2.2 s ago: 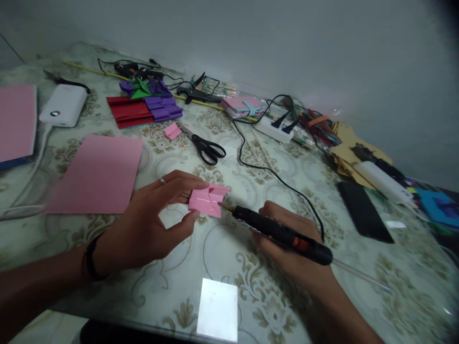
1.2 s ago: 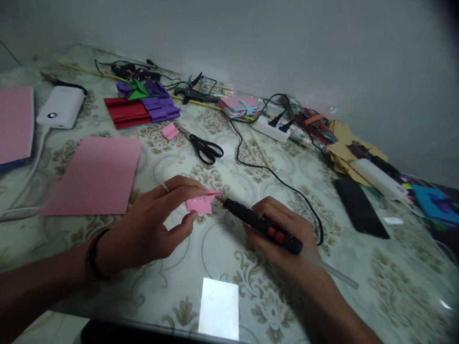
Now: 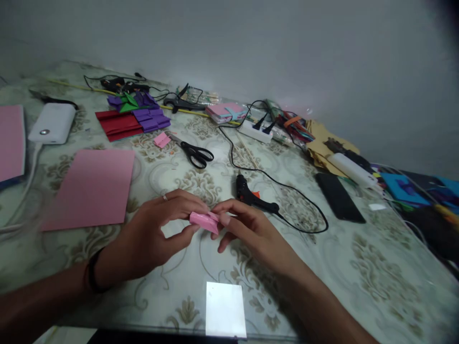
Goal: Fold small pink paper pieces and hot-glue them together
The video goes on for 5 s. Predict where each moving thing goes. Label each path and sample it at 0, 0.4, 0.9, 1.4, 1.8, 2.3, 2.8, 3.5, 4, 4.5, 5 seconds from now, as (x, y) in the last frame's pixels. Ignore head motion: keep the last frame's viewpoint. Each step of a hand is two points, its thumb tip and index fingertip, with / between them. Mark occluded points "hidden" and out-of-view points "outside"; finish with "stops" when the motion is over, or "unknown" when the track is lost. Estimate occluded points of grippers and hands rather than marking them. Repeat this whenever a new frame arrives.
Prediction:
small folded pink paper piece: (204, 222) (211, 225) (202, 232) (197, 234) (197, 232) (207, 220) (208, 221) (199, 218) (197, 210) (206, 219) (202, 216)
left hand: (195, 223)/(209, 219) (197, 219)/(204, 226) (196, 225)/(198, 230) (191, 228)/(190, 235) (188, 226)/(192, 232) (193, 220)/(199, 224) (195, 226)/(198, 229) (187, 220)/(186, 224) (188, 211)/(182, 215) (190, 223)/(191, 226) (189, 217)/(186, 220)
right hand: (217, 214)/(210, 218) (213, 220)/(214, 225) (209, 227)/(209, 232) (204, 232)/(201, 233) (206, 230)/(201, 230) (197, 229)/(209, 228) (203, 225)/(209, 238) (217, 214)/(216, 223) (215, 215)/(213, 231) (205, 231)/(209, 237) (212, 230)/(216, 235)

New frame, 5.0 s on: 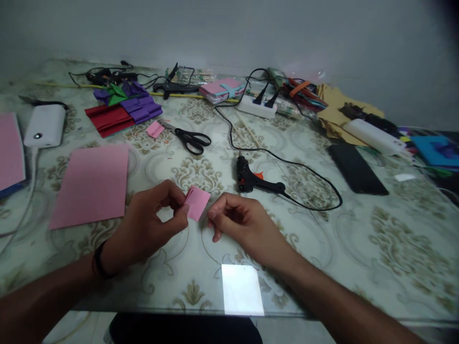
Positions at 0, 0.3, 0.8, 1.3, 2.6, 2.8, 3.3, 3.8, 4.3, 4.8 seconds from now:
small folded pink paper piece: (196, 203) (197, 203) (201, 205) (199, 208) (195, 199) (196, 198) (198, 209) (202, 217) (202, 219) (202, 211)
left hand: (184, 206)/(180, 209) (183, 206)/(181, 209) (195, 218)/(192, 216) (195, 220)/(191, 217) (190, 206)/(193, 205) (189, 205)/(190, 187) (192, 211)/(191, 206) (186, 220)/(190, 228) (191, 223)/(201, 226) (197, 214)/(198, 215)
right hand: (207, 216)/(212, 220) (201, 215)/(206, 221) (195, 218)/(206, 227) (203, 227)/(204, 231) (212, 206)/(217, 222) (211, 206)/(217, 216) (209, 214)/(202, 216) (217, 217)/(211, 220) (212, 220)/(205, 224) (207, 210)/(209, 213)

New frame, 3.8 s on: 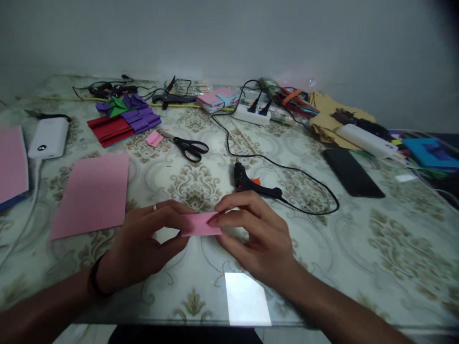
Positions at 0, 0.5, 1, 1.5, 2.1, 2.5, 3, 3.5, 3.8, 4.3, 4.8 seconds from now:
left hand: (185, 228)/(189, 236) (190, 230)/(200, 233) (196, 221)/(197, 222) (196, 217)/(200, 222) (194, 220)/(196, 227) (196, 221)/(195, 230) (193, 219)/(195, 222) (190, 221)/(194, 226) (192, 225)/(192, 232) (191, 219)/(196, 228) (191, 220)/(191, 228)
right hand: (215, 224)/(209, 228) (210, 227)/(204, 231) (205, 217)/(207, 220) (206, 216)/(205, 219) (202, 221)/(201, 227) (206, 220)/(206, 225) (207, 214)/(210, 223) (204, 223)/(203, 226) (200, 228)/(201, 228) (201, 222)/(202, 223) (200, 223)/(201, 222)

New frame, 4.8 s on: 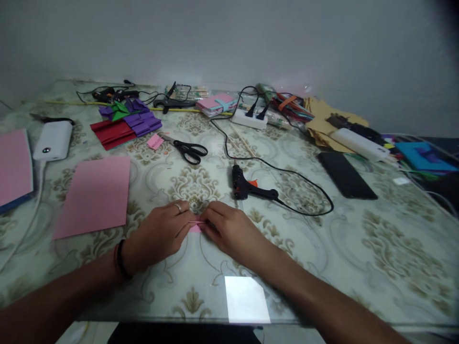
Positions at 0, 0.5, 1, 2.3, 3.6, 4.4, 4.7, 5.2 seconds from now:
small folded pink paper piece: (196, 226) (196, 222) (194, 224) (183, 205) (190, 209) stops
black hot glue gun with orange trigger: (247, 187) (247, 187) (247, 187) (243, 186) (228, 215) stops
left hand: (190, 220)/(191, 228) (190, 215)/(196, 221) (186, 215)/(195, 218) (179, 202)/(184, 196) (181, 201)/(185, 208) (182, 202)/(185, 208) (182, 202)/(185, 207) (179, 200)/(181, 207)
right hand: (199, 223)/(200, 223) (206, 216)/(204, 225) (206, 217)/(199, 223) (253, 194)/(245, 182) (218, 220)/(227, 229) (217, 221)/(233, 231) stops

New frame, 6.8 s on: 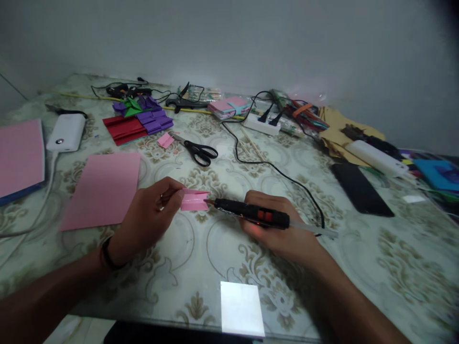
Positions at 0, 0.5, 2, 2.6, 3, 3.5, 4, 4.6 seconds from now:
small folded pink paper piece: (194, 200) (194, 201) (206, 229) (203, 230) stops
black hot glue gun with orange trigger: (250, 211) (244, 209) (239, 199) stops
left hand: (182, 192)/(183, 198) (185, 193)/(185, 200) (201, 226)/(209, 229) (196, 223)/(205, 226) (196, 223)/(202, 228) (200, 224)/(198, 233) (197, 224)/(199, 230) (197, 225)/(195, 236)
right hand: (240, 217)/(252, 227) (237, 215)/(245, 224) (214, 227)/(212, 224) (211, 229)/(205, 227) (209, 227)/(206, 228) (207, 229)/(208, 231) stops

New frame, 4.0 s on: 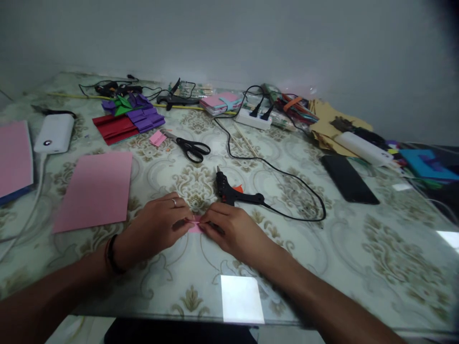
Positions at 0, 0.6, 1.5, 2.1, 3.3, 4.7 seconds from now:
small folded pink paper piece: (195, 226) (194, 227) (195, 230) (195, 228) (195, 228) (199, 235)
left hand: (190, 220)/(192, 226) (191, 221)/(189, 232) (187, 223)/(187, 231) (187, 222)/(183, 230) (187, 222)/(188, 229) (190, 230)/(191, 243)
right hand: (200, 223)/(201, 227) (201, 225)/(202, 229) (200, 229)/(202, 230) (202, 227)/(203, 227) (201, 228)/(203, 228) (213, 233)/(214, 239)

